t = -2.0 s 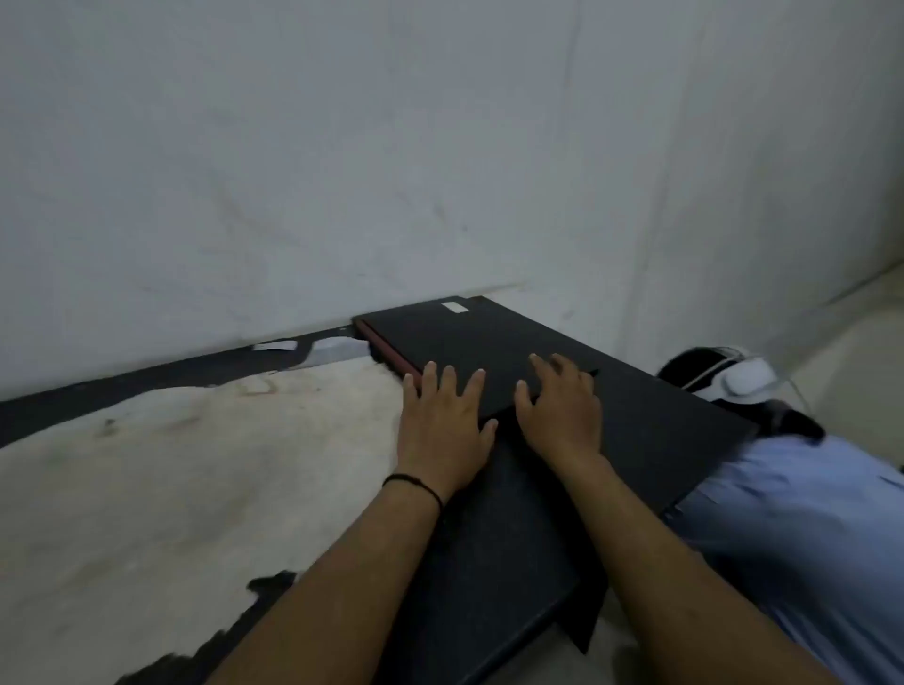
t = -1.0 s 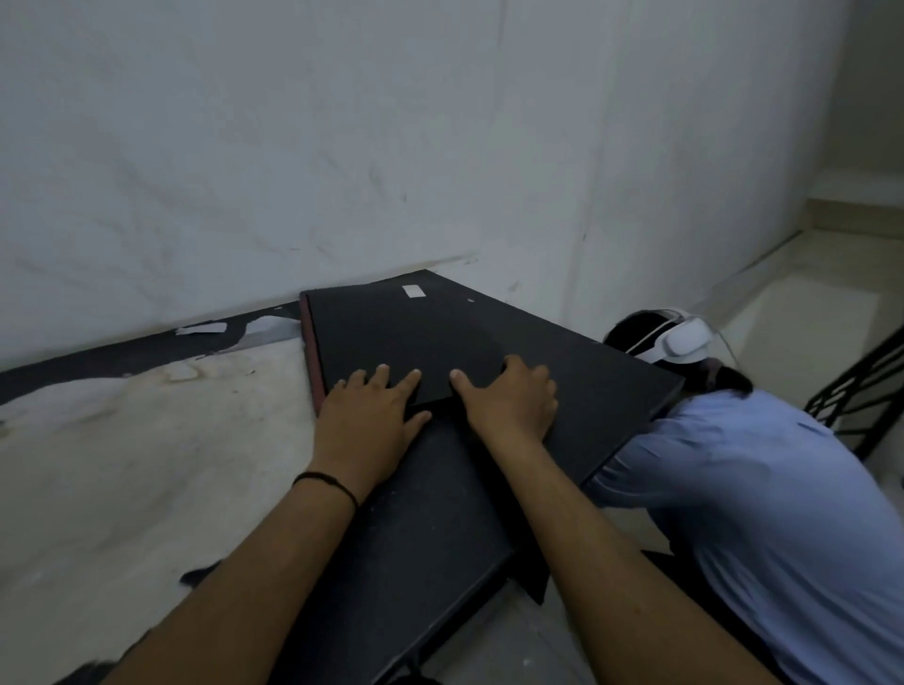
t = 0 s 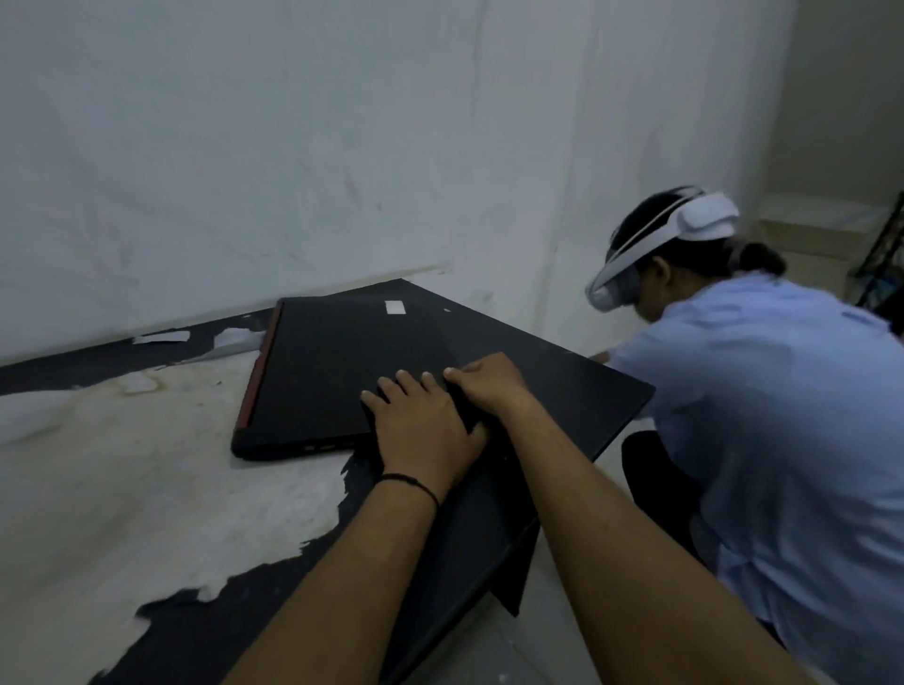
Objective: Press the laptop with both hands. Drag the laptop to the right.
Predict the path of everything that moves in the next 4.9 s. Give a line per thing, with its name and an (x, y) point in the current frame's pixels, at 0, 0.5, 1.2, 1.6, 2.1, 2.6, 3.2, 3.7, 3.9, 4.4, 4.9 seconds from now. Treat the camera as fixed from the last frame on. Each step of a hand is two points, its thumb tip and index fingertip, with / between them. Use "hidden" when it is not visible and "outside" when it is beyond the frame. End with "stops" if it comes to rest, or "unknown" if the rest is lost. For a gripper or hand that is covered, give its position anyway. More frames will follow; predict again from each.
black laptop with red trim: (350, 364) (310, 384) (295, 389) (292, 392) (293, 395) (299, 413) (314, 458) (321, 454) (325, 450) stops
left hand: (481, 420)/(422, 371) (424, 468)/(377, 429) (436, 373)/(405, 355) (439, 372)/(405, 352) (439, 371)/(406, 354) (435, 398)/(419, 371) (442, 486)/(400, 431) (442, 487)/(403, 425) (430, 483)/(402, 416) (419, 472)/(396, 418) (389, 495)/(379, 437)
right hand: (446, 371)/(455, 396) (405, 405)/(429, 430) (424, 326)/(436, 341) (421, 323)/(426, 314) (421, 322)/(430, 330) (444, 346)/(460, 335) (497, 423)/(508, 413) (509, 386)/(512, 387) (540, 385)/(530, 392) (505, 465)/(504, 408) (446, 465)/(425, 414)

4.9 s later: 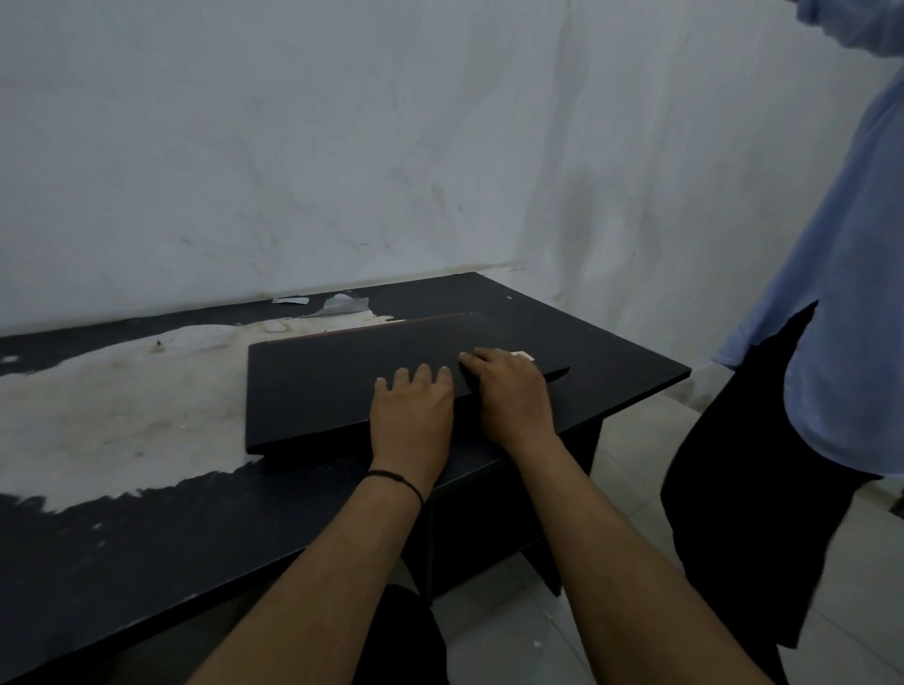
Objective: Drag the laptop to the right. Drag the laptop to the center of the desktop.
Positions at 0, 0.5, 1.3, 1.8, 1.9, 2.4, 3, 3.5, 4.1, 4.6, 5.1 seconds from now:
black laptop with red trim: (393, 370) (389, 361) (81, 426) (72, 442) (69, 446) (63, 454) (58, 458) (73, 454) (75, 475) (64, 498) (56, 497)
left hand: (431, 404)/(428, 364) (352, 406)/(364, 356) outside/(6, 425) (60, 543)/(17, 463) (74, 552)/(18, 474) (62, 557)/(18, 490) (50, 558)/(7, 495) outside outside outside outside
right hand: (478, 396)/(467, 357) (485, 409)/(459, 363) (228, 455)/(188, 415) (164, 511)/(179, 433) (137, 525)/(177, 437) (102, 546)/(167, 444) (102, 545)/(166, 445) (243, 424)/(296, 406) (235, 460)/(305, 417) (264, 467)/(306, 433) (287, 461)/(303, 425)

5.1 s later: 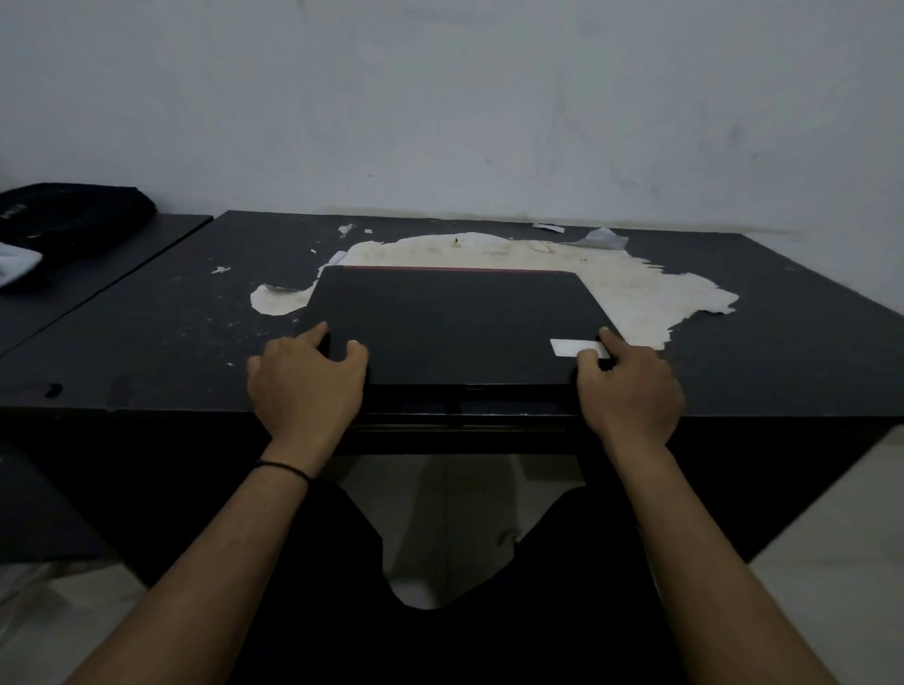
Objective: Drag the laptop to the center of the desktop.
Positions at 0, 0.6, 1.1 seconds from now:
left hand: (351, 340)/(321, 325) (385, 356)/(368, 334) (436, 360)/(418, 340)
right hand: (598, 350)/(603, 329) (555, 350)/(554, 340) (493, 362)/(498, 346)

